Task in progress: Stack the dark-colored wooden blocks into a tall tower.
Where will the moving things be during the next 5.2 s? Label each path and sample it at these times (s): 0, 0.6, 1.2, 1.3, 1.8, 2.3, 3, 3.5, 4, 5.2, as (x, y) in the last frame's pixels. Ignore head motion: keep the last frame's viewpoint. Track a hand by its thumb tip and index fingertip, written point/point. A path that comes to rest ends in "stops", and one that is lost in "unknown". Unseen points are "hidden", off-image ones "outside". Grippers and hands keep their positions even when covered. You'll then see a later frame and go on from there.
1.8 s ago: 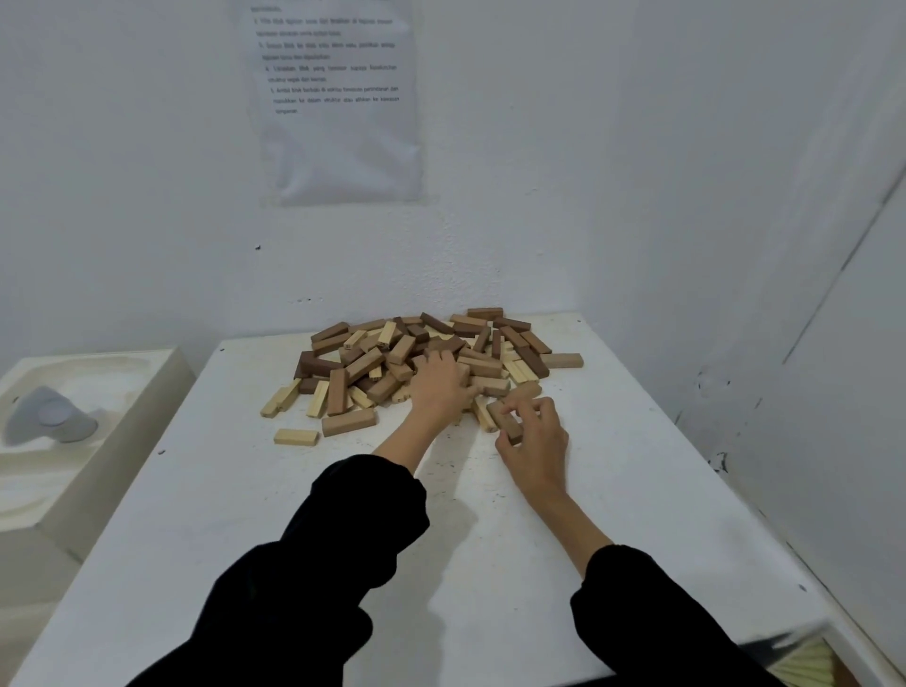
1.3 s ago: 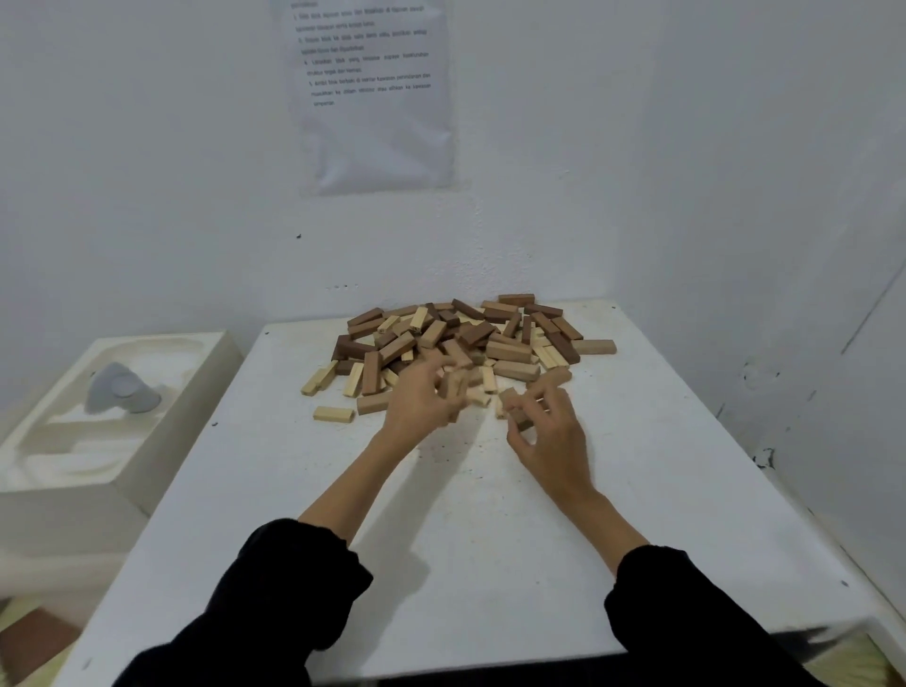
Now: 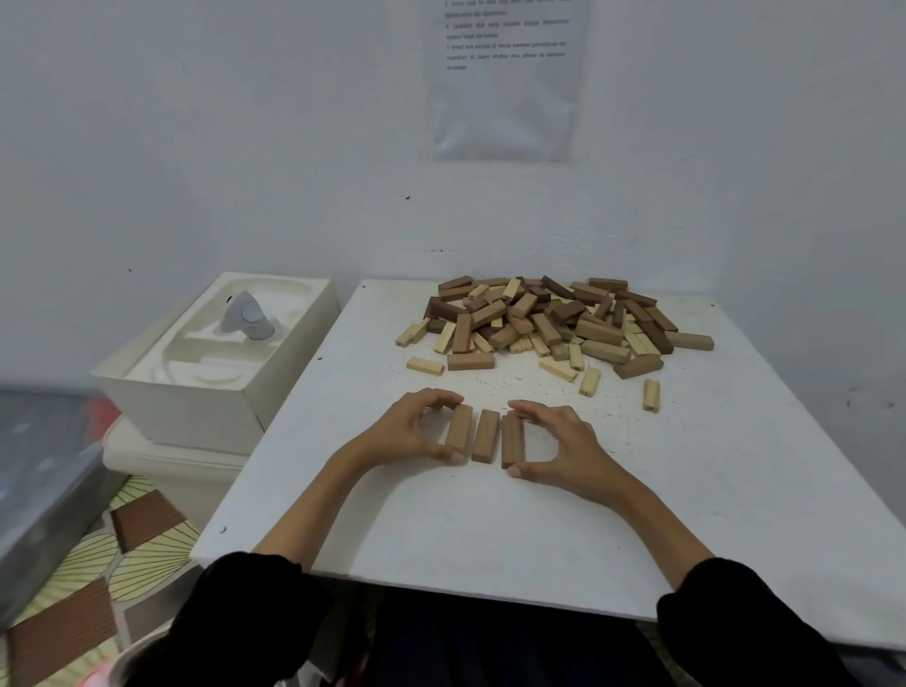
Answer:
brown wooden block: (459, 431) (470, 436) (457, 452) (438, 457) (327, 468) (321, 466) (313, 465) stops
brown wooden block: (486, 435) (490, 436) (477, 453) (457, 458) (344, 469) (338, 467) stops
brown wooden block: (512, 441) (511, 438) (498, 454) (479, 460) (368, 470) (362, 468) (357, 470) stops
left hand: (465, 456)/(463, 395) (484, 466)/(486, 406) (472, 480)/(483, 423) (452, 485)/(465, 427) (329, 499)/(357, 442) (322, 497)/(350, 439) (486, 419)/(486, 383) (546, 384)/(545, 351) (591, 362)/(603, 334) (596, 337)/(594, 323)
right hand: (507, 467)/(509, 398) (498, 463)/(504, 401) (483, 481)/(486, 421) (463, 487)/(467, 424) (341, 499)/(359, 432) (335, 497)/(354, 431) (523, 430)/(528, 397) (624, 384)/(639, 368) (616, 377)/(630, 358) (620, 387)/(637, 358)

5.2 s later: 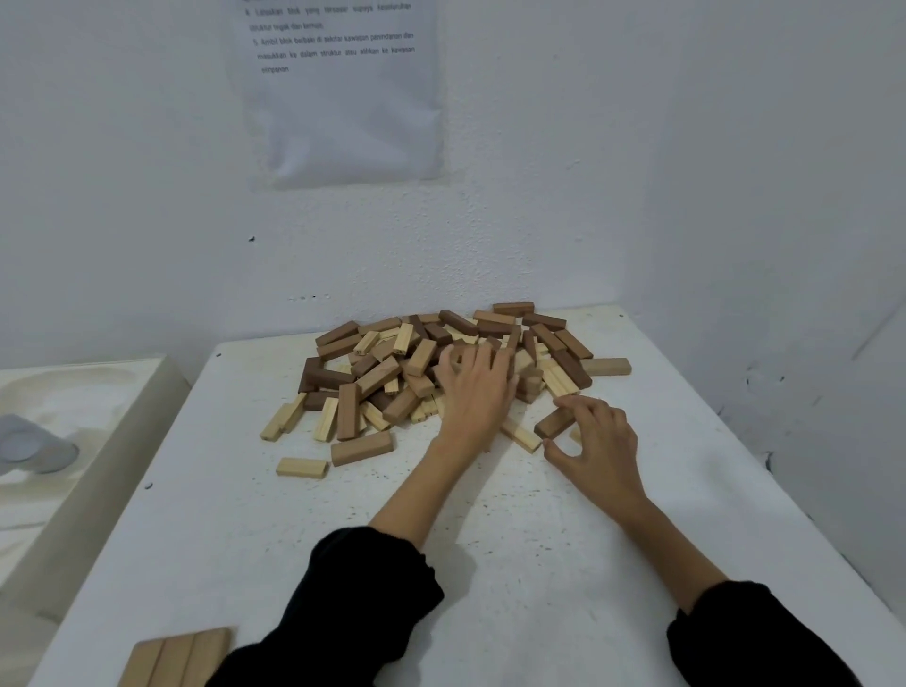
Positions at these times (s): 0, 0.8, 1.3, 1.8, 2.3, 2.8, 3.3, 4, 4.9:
brown wooden block: hidden (495, 369) (407, 510) (390, 521) (418, 499) (439, 514) (444, 512) (445, 513) (393, 533)
brown wooden block: hidden (513, 372) (424, 513) (415, 518) (431, 513) (439, 537) (447, 535) (449, 534) (391, 560)
brown wooden block: (556, 421) (553, 419) (484, 522) (442, 529) (452, 527) (460, 569) (453, 562) (452, 561) (391, 589)
left hand: (508, 386)/(503, 370) (514, 383)/(492, 377) (433, 511)/(400, 499) (390, 485)/(382, 472) (458, 547)/(421, 454) (416, 513)/(397, 463) (446, 569)/(404, 480) (442, 586)/(423, 494) (372, 614)/(373, 511)
right hand: (544, 442)/(556, 403) (544, 442)/(551, 401) (488, 553)/(466, 482) (446, 564)/(423, 482) (503, 500)/(468, 451) (477, 523)/(462, 474) (483, 581)/(466, 483) (480, 579)/(463, 486) (418, 621)/(414, 516)

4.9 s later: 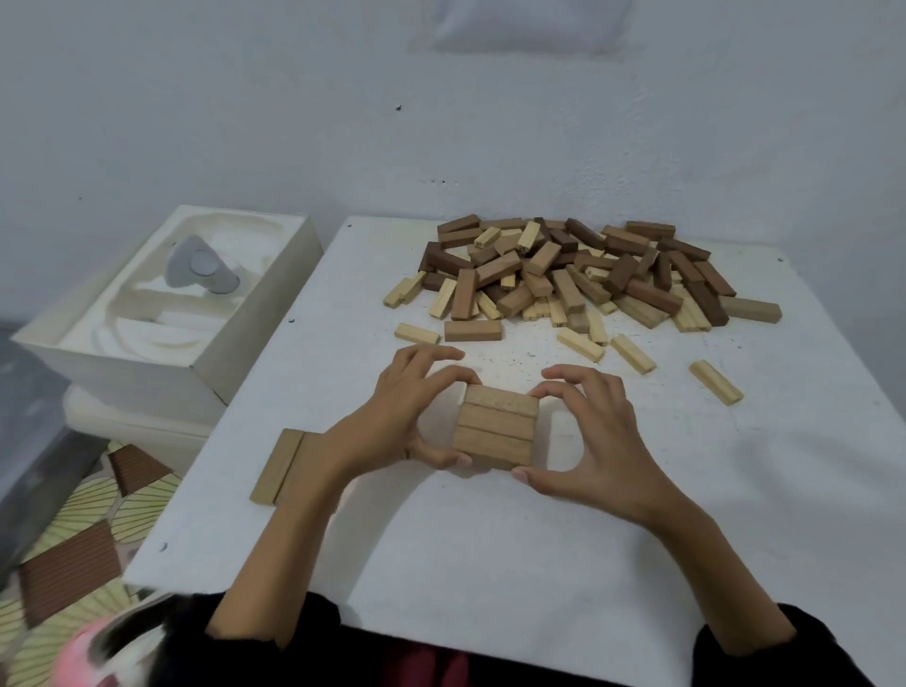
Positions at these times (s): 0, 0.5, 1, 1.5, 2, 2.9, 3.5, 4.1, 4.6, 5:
brown wooden block: (501, 401) (339, 423) (309, 437) (309, 438) (314, 437) (353, 356) stops
brown wooden block: (495, 422) (327, 448) (298, 463) (298, 463) (302, 462) (345, 374) stops
brown wooden block: (491, 446) (315, 475) (287, 490) (286, 490) (290, 488) (335, 393) stops
left hand: (474, 459)/(481, 381) (293, 497)/(321, 398) (263, 511)/(290, 415) (270, 523)/(300, 403) (285, 515)/(307, 407) (331, 423)/(353, 331) (261, 331)/(317, 326) (254, 334)/(309, 324) (304, 349)/(311, 319) (326, 421)/(340, 317)
right hand: (516, 474)/(522, 392) (334, 503)/(363, 416) (300, 511)/(336, 430) (293, 523)/(330, 414) (296, 510)/(326, 426) (342, 408)/(363, 339) (352, 350)/(373, 341) (344, 408)/(377, 325) stops

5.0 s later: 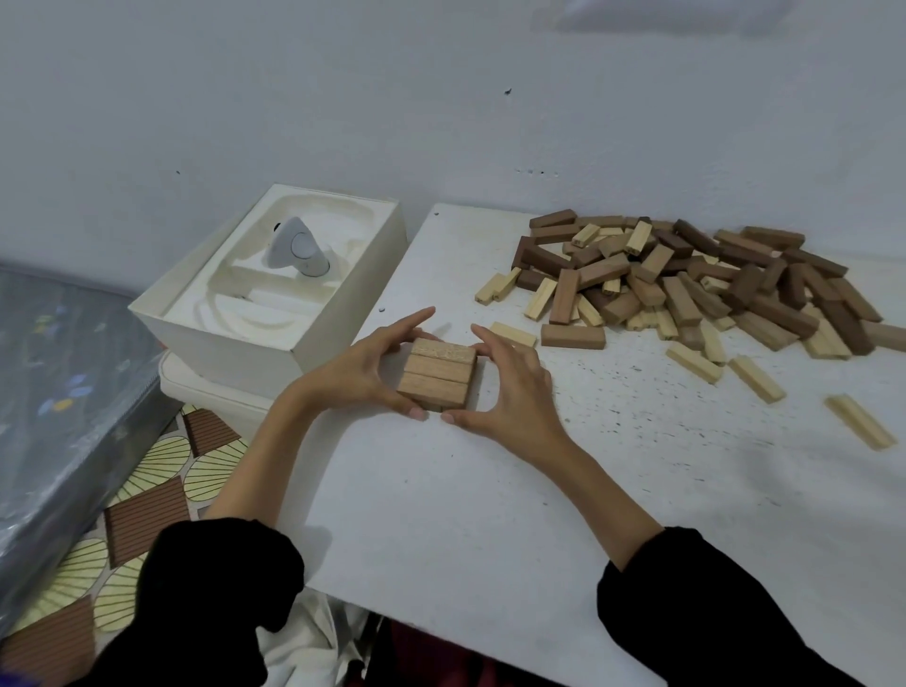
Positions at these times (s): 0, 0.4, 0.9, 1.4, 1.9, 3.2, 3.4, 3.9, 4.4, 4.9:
reddish-brown wooden block: (563, 296) (563, 296) (563, 296) (560, 293) (571, 302) (597, 350) (608, 362) (593, 378) (614, 384) (626, 397)
brown wooden block: (572, 336) (572, 336) (572, 336) (573, 335) (580, 336) (633, 391) (652, 404) (655, 398) (655, 398) (667, 401)
brown wooden block: hidden hidden hidden (772, 329) (773, 330) (712, 371) (703, 409) (679, 415) (692, 404) (679, 407)
left hand: (426, 421)/(439, 312) (430, 422)/(440, 314) (575, 348)/(566, 301) (584, 345)/(578, 325) (597, 338)/(585, 323) (654, 386)/(627, 374) (635, 371)/(638, 379) (613, 370)/(619, 358) (642, 429)/(632, 338) (634, 436)/(655, 338)
right hand: (439, 408)/(473, 318) (435, 409)/(472, 319) (633, 359)/(647, 315) (771, 357)/(778, 337) (761, 361)/(754, 342) (713, 389)/(723, 368) (691, 429)/(706, 409) (623, 430)/(646, 367) (673, 442)/(675, 359) (660, 438)/(669, 361)

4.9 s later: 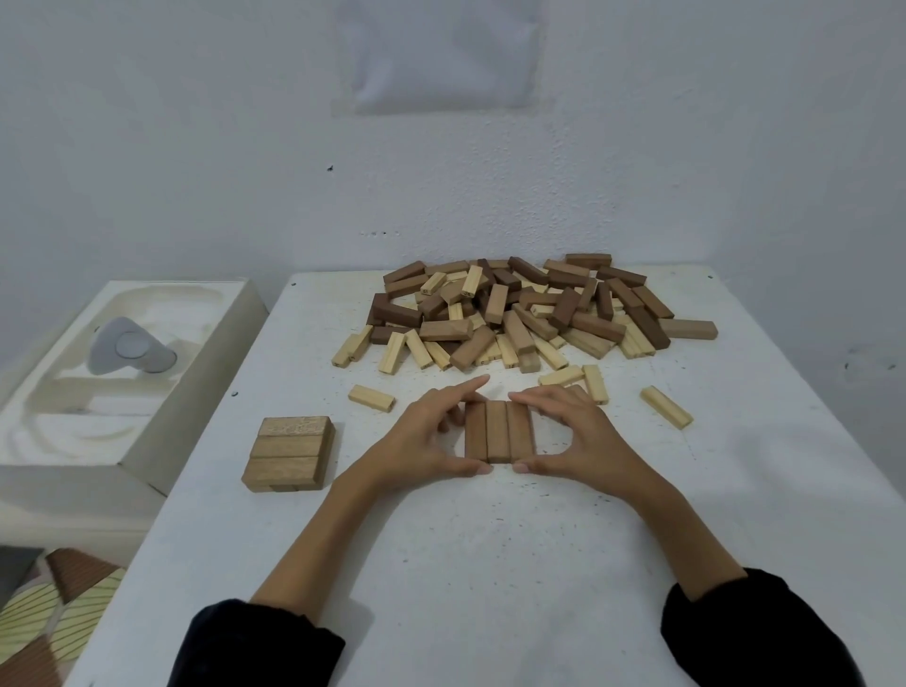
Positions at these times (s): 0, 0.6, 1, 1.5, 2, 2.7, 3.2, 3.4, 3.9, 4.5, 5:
reddish-brown wooden block: (476, 431) (476, 432) (473, 438) (397, 425) (264, 434) (243, 444) stops
brown wooden block: (497, 431) (498, 434) (495, 439) (421, 424) (294, 431) (278, 442) stops
brown wooden block: (520, 431) (522, 436) (519, 439) (450, 424) (326, 428) (308, 441) stops
left hand: (487, 467)/(488, 372) (498, 471)/(492, 387) (493, 473)/(494, 406) (418, 457)/(428, 385) (293, 469)/(308, 394) (272, 481)/(289, 402) (280, 484)/(297, 393) (283, 481)/(298, 393) (279, 488)/(292, 397) (280, 483)/(291, 411) (279, 486)/(292, 412)
right hand: (508, 464)/(506, 389) (506, 475)/(505, 393) (504, 473)/(499, 402) (433, 461)/(430, 382) (300, 464)/(315, 388) (275, 487)/(296, 394) (277, 482)/(301, 403) (279, 482)/(301, 406) (276, 485)/(299, 397) (276, 480)/(299, 405) (279, 480)/(303, 403)

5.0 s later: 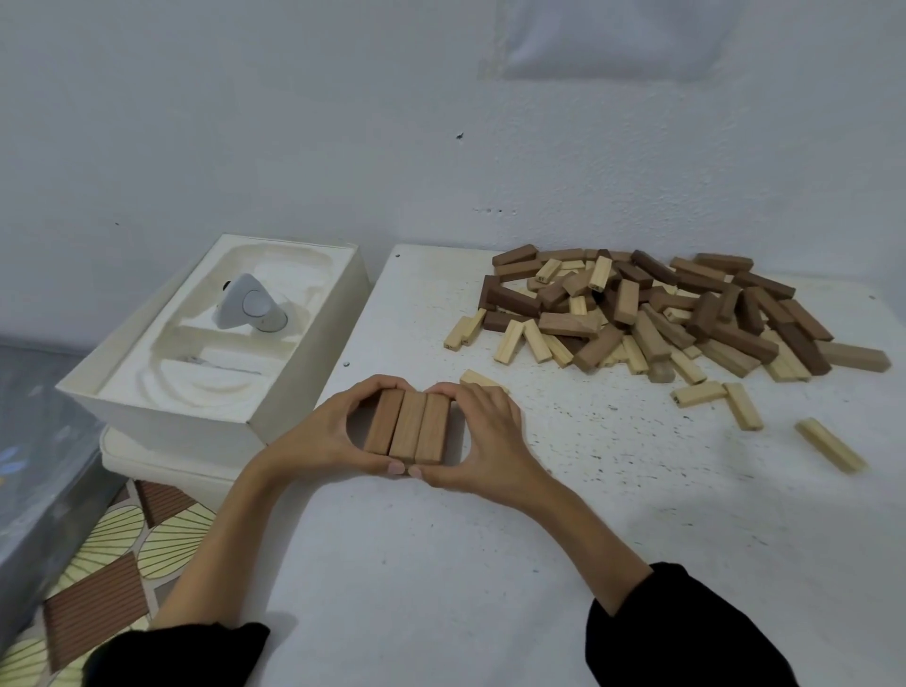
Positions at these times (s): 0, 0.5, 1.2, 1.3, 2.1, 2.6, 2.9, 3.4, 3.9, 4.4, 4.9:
reddish-brown wooden block: (384, 422) (411, 426) stops
dark brown wooden block: (742, 340) (742, 340) (742, 340) (742, 340) (723, 350) (661, 460) (652, 481) (657, 499) (643, 481) stops
brown wooden block: (599, 347) (599, 347) (599, 346) (598, 345) (599, 343) (587, 345) (624, 408) (640, 453) (631, 456) (637, 461) (640, 461)
brown wooden block: (569, 324) (569, 324) (575, 323) (574, 322) (571, 330) (590, 363) (604, 387) (615, 431) (620, 435) (634, 437) (639, 438)
left hand: (406, 471)/(417, 395) (474, 371)/(465, 334) (603, 361)/(594, 329) (602, 360)/(594, 330) (599, 353)/(595, 325) (585, 358)/(586, 327) (627, 419)/(635, 387) (643, 442)/(631, 386) (632, 506)/(619, 420) (629, 416)/(601, 372) (607, 439)/(601, 405)
right hand: (412, 466)/(424, 386) (541, 431)/(556, 355) (688, 393)/(693, 366) (699, 384)/(702, 361) (734, 366)/(746, 340) (670, 470)/(681, 439) (663, 493)/(669, 447) (666, 520)/(664, 419) (648, 501)/(640, 430) (684, 451)/(680, 408) (694, 442)/(665, 405)

